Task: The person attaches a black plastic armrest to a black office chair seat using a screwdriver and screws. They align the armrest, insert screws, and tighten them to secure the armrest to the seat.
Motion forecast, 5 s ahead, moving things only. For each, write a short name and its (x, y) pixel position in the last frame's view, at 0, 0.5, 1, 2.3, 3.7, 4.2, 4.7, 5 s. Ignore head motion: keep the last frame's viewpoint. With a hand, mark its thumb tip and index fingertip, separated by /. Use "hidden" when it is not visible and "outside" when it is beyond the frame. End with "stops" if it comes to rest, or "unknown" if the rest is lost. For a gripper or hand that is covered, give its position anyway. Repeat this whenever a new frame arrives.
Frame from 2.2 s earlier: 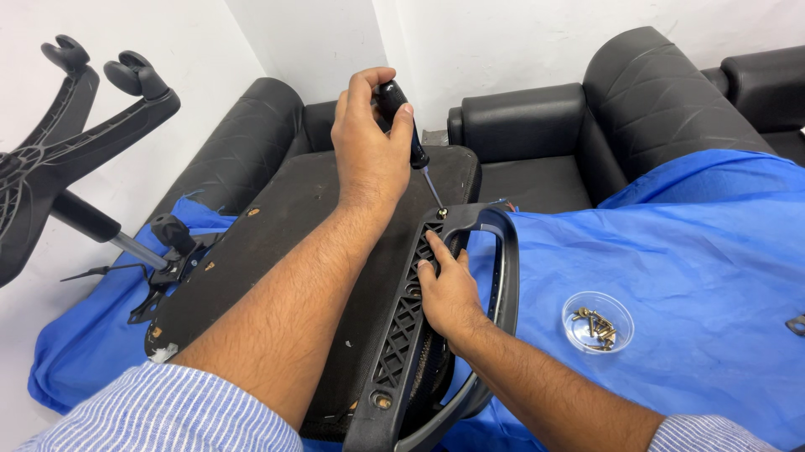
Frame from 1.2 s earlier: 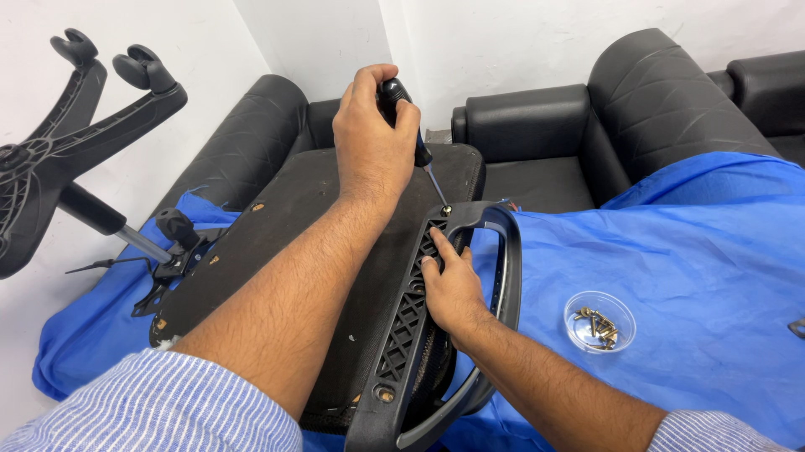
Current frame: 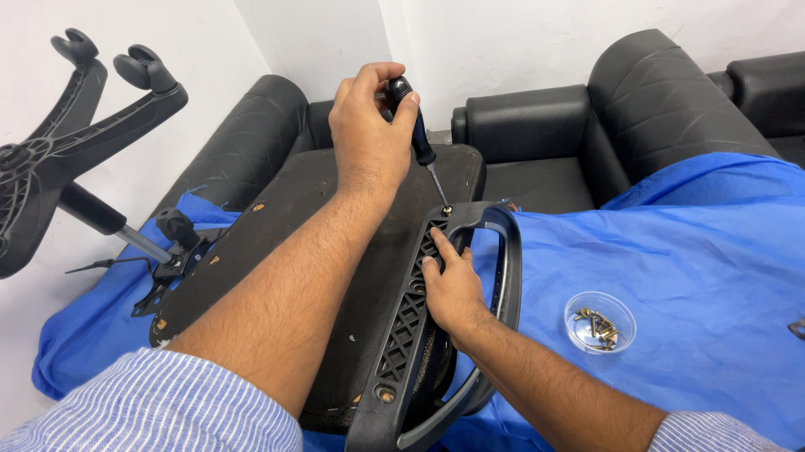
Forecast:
left hand: (411, 98)/(399, 74) (432, 96)/(403, 79) (406, 100)/(398, 74) (410, 78)/(399, 83) (375, 76)/(403, 95) (402, 66)/(422, 93) (386, 74)/(407, 104) (378, 82)/(407, 103)

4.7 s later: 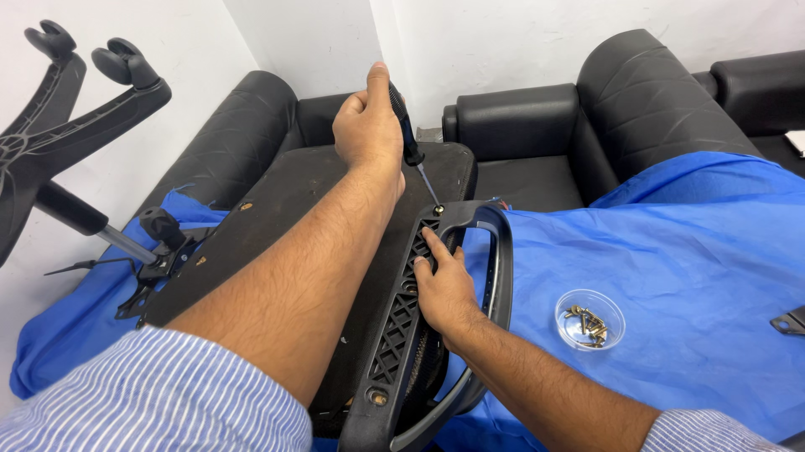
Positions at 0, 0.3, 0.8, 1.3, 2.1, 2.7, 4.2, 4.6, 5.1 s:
black-handled screwdriver: (411, 148) (408, 151) (419, 146) (416, 155) (414, 147) (416, 147) (417, 147) (420, 147) (428, 145)
left hand: (377, 73)/(399, 104) (369, 81)/(398, 103) (408, 63)/(423, 94) (366, 74)/(402, 101) (379, 70)/(405, 108) (405, 64)/(421, 101) (388, 70)/(407, 108) (400, 69)/(417, 103) (424, 72)/(438, 96)

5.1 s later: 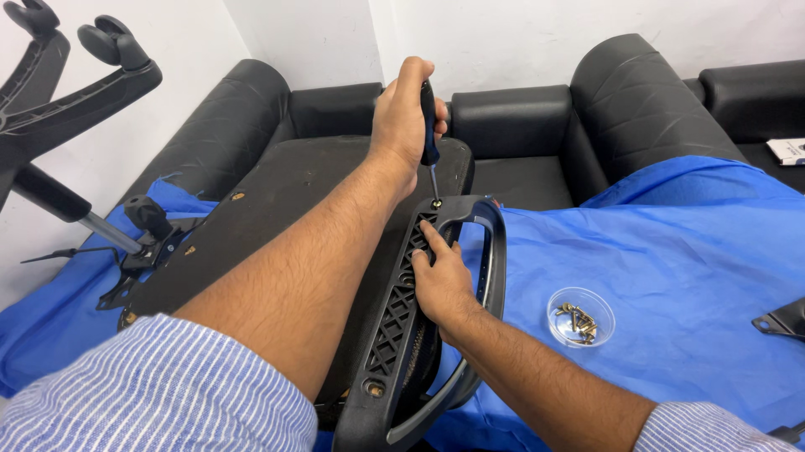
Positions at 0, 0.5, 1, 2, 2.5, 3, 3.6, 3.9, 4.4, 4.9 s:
black-handled screwdriver: (429, 142) (415, 115) (415, 143) (421, 145) (422, 144) (419, 145) (421, 145) (411, 142) (401, 145) (415, 137)
left hand: (428, 68)/(441, 93) (388, 71)/(417, 94) (394, 61)/(411, 92) (401, 59)/(417, 97) (408, 66)/(419, 98) (390, 67)/(412, 97) (405, 62)/(409, 102) (373, 67)/(411, 87) (372, 64)/(383, 101) (377, 66)/(402, 75)

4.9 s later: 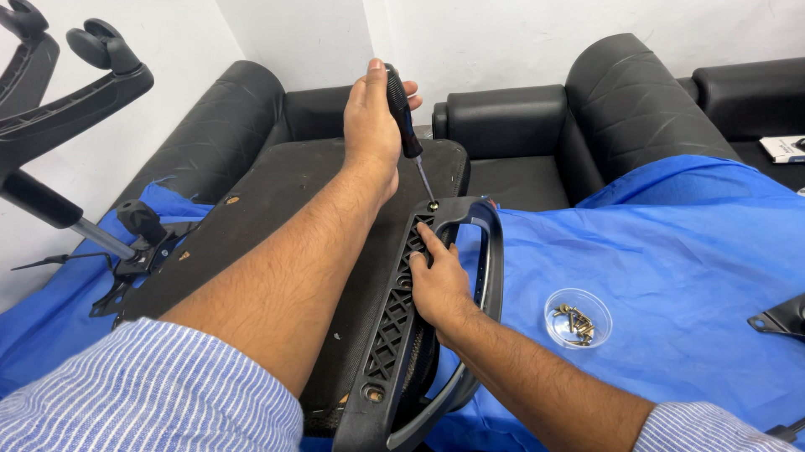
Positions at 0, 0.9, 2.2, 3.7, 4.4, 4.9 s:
left hand: (371, 67)/(396, 77) (386, 64)/(419, 84) (391, 65)/(401, 94) (360, 67)/(399, 83) (372, 68)/(413, 94) (376, 76)/(399, 106)

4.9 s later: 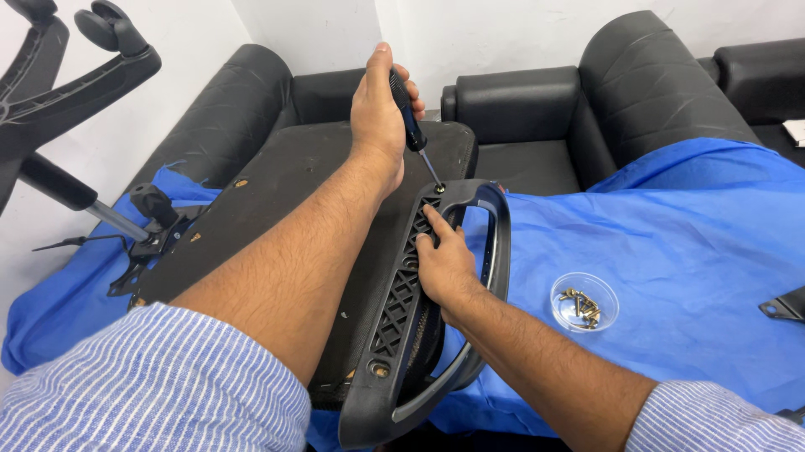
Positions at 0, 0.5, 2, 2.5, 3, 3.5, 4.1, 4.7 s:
black-handled screwdriver: (413, 129) (393, 132) (411, 120) (382, 134) (393, 147) (359, 198) (421, 260) (437, 255)
black plastic armrest: (410, 264) (410, 264) (410, 264) (410, 264) (410, 264) (410, 264) (412, 274) (397, 283)
left hand: (383, 46)/(406, 80) (366, 70)/(386, 91) (404, 42)/(428, 83) (393, 80)/(385, 116) (372, 134)/(382, 122) (343, 189)/(323, 227) (403, 306)/(394, 276) outside/(413, 402)

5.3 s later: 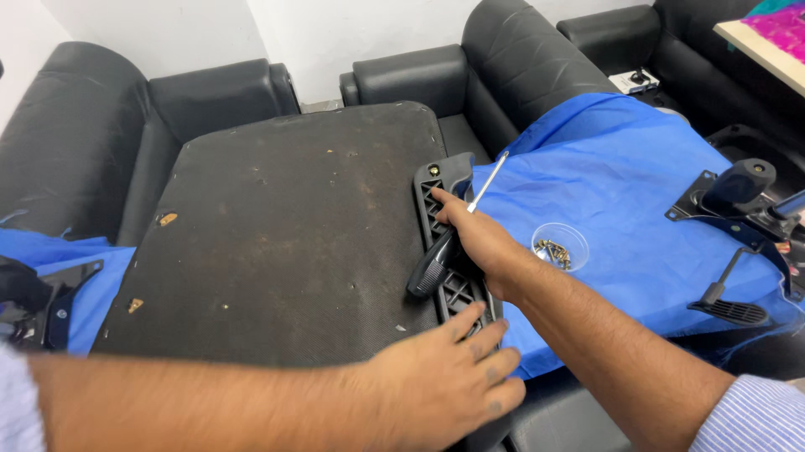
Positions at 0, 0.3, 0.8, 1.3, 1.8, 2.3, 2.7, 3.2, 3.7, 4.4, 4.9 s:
black-handled screwdriver: (458, 229) (460, 228) (461, 225) (462, 219) (471, 209) (525, 180) (514, 161) (508, 132) (525, 112) (491, 96) (477, 100)
left hand: (476, 416)/(504, 376) (478, 420)/(501, 390) outside (431, 418)/(478, 348) (448, 394)/(475, 323) (435, 388)/(478, 323) (425, 383)/(473, 317) (431, 384)/(475, 319) (436, 389)/(477, 322) (434, 408)/(478, 324) (465, 406)/(482, 326)
right hand: (445, 213)/(433, 195) (444, 198)/(438, 213) (438, 198)/(430, 204) (442, 203)/(433, 186) (450, 189)/(439, 193) (505, 157)/(502, 169) (521, 137)/(520, 116) (511, 141)/(503, 119) (497, 106)/(515, 102) (469, 100)/(488, 100) (461, 108)/(460, 103)

